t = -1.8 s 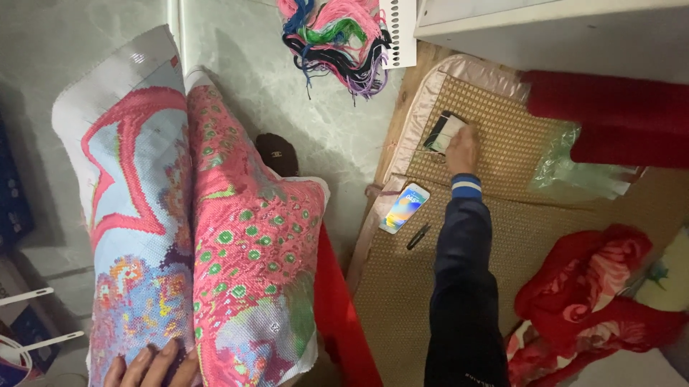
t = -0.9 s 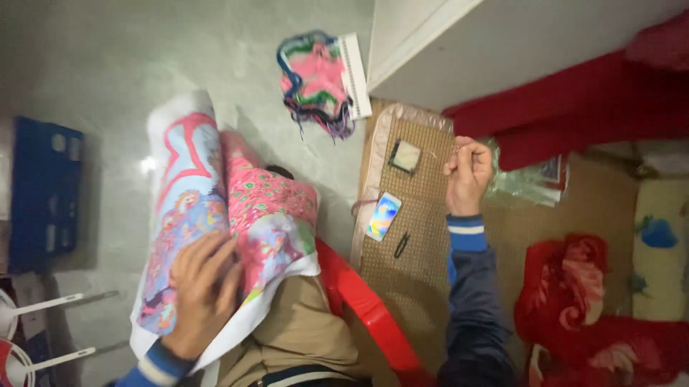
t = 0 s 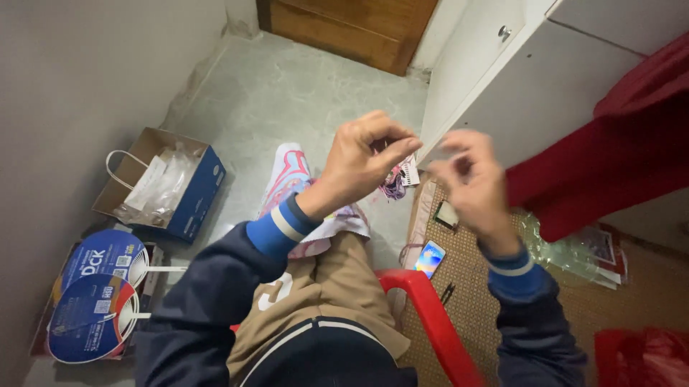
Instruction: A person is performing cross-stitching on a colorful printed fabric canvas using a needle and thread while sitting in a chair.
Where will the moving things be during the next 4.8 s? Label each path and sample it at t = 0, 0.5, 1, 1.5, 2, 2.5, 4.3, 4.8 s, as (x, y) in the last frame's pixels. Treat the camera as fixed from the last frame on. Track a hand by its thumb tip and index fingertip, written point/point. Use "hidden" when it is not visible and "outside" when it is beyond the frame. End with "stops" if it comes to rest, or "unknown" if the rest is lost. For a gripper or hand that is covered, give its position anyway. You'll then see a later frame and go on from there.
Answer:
needle with pink thread: (428, 157) (474, 158) (486, 159) (505, 157) (552, 147) (386, 223) (434, 188) (439, 197)
left hand: (420, 143)/(416, 139) (477, 152)/(475, 156) (479, 178)/(493, 115) (443, 178)/(441, 180) (329, 178)/(328, 184) (312, 128)/(317, 99) (406, 220)/(421, 164) (392, 203)/(393, 214)
right hand: (429, 162)/(435, 149) (479, 155)/(480, 148) (500, 137)/(503, 127) (604, 114)/(603, 116) outside outside (446, 204)/(447, 204) (507, 182)/(521, 169)

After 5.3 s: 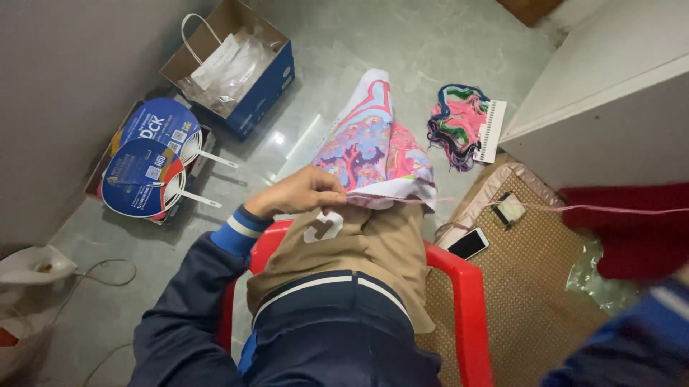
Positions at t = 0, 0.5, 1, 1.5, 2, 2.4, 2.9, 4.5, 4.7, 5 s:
needle with pink thread: (506, 204) (398, 218) (416, 210) (415, 216) (379, 225) (415, 234) (431, 235) (436, 220) (571, 219) (590, 204)
left hand: (345, 200)/(346, 203) (398, 220)/(397, 225) (401, 235)/(400, 242) (401, 240)/(400, 247) (386, 185)/(389, 182) (404, 241)/(408, 238) (408, 247)/(399, 244) (407, 236)/(397, 230) (431, 154)/(430, 150) (444, 119)/(448, 112)
right hand: (664, 184)/(657, 161) (395, 229)/(398, 206) (427, 195)/(430, 195) (434, 191)/(437, 193) (376, 255)/(376, 256) (409, 257)/(408, 258) (462, 230)/(462, 234) (485, 201)/(486, 203) unknown

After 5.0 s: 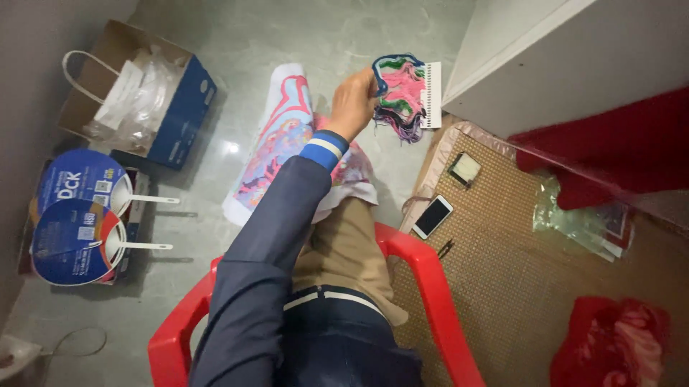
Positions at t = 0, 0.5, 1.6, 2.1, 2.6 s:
colorful printed cross-stitch canvas: (291, 145) (291, 145) (268, 168) (303, 178) (214, 195)
left hand: (371, 101)/(372, 93) (312, 358)/(418, 282) (319, 364)/(389, 334) (199, 159)/(236, 159) (177, 246)/(192, 222)

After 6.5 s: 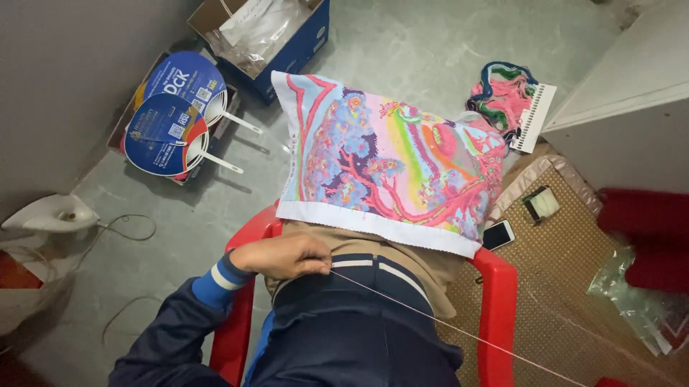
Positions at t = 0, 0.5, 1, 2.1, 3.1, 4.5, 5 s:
colorful printed cross-stitch canvas: (385, 167) (385, 167) (386, 164) (388, 166) (400, 169) (392, 171) (388, 175)
left hand: (332, 270)/(325, 274) (356, 244)/(363, 234) (386, 203)/(388, 217) (369, 232)/(365, 217) (394, 241)/(398, 232) (401, 228)/(398, 219) (396, 230)/(395, 241)

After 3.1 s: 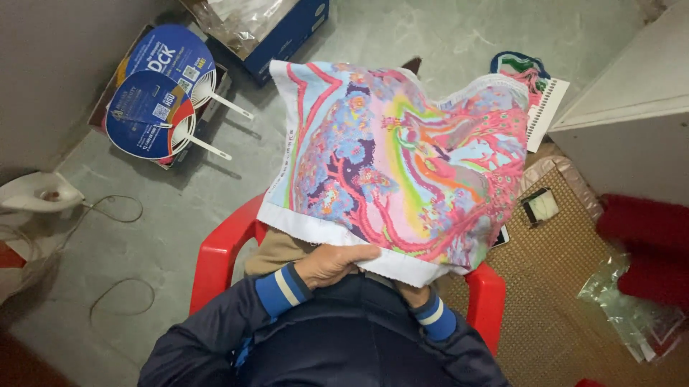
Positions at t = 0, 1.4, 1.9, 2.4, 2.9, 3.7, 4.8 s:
colorful printed cross-stitch canvas: (396, 172) (388, 173) (383, 179) (378, 183) (378, 182) stops
left hand: (384, 254)/(389, 244) (393, 236)/(392, 224) (387, 239)/(386, 249) (384, 248)/(374, 264) stops
right hand: (397, 297)/(398, 289) (403, 245)/(401, 249) (400, 244)/(395, 250) (405, 252)/(400, 256) (421, 275)/(417, 278) (420, 284)/(418, 283) (418, 293)/(419, 287)

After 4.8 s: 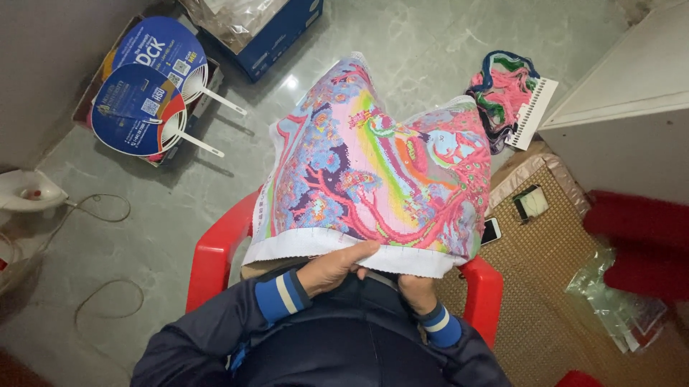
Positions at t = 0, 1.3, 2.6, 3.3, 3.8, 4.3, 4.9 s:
left hand: (383, 245)/(376, 262) (386, 245)/(378, 262) (381, 246)/(385, 258) (384, 245)/(384, 252) (378, 243)/(384, 250) (377, 241)/(385, 250) (387, 241)/(393, 246)
right hand: (413, 289)/(413, 284) (411, 285)/(411, 274) (424, 308)/(415, 292) unknown

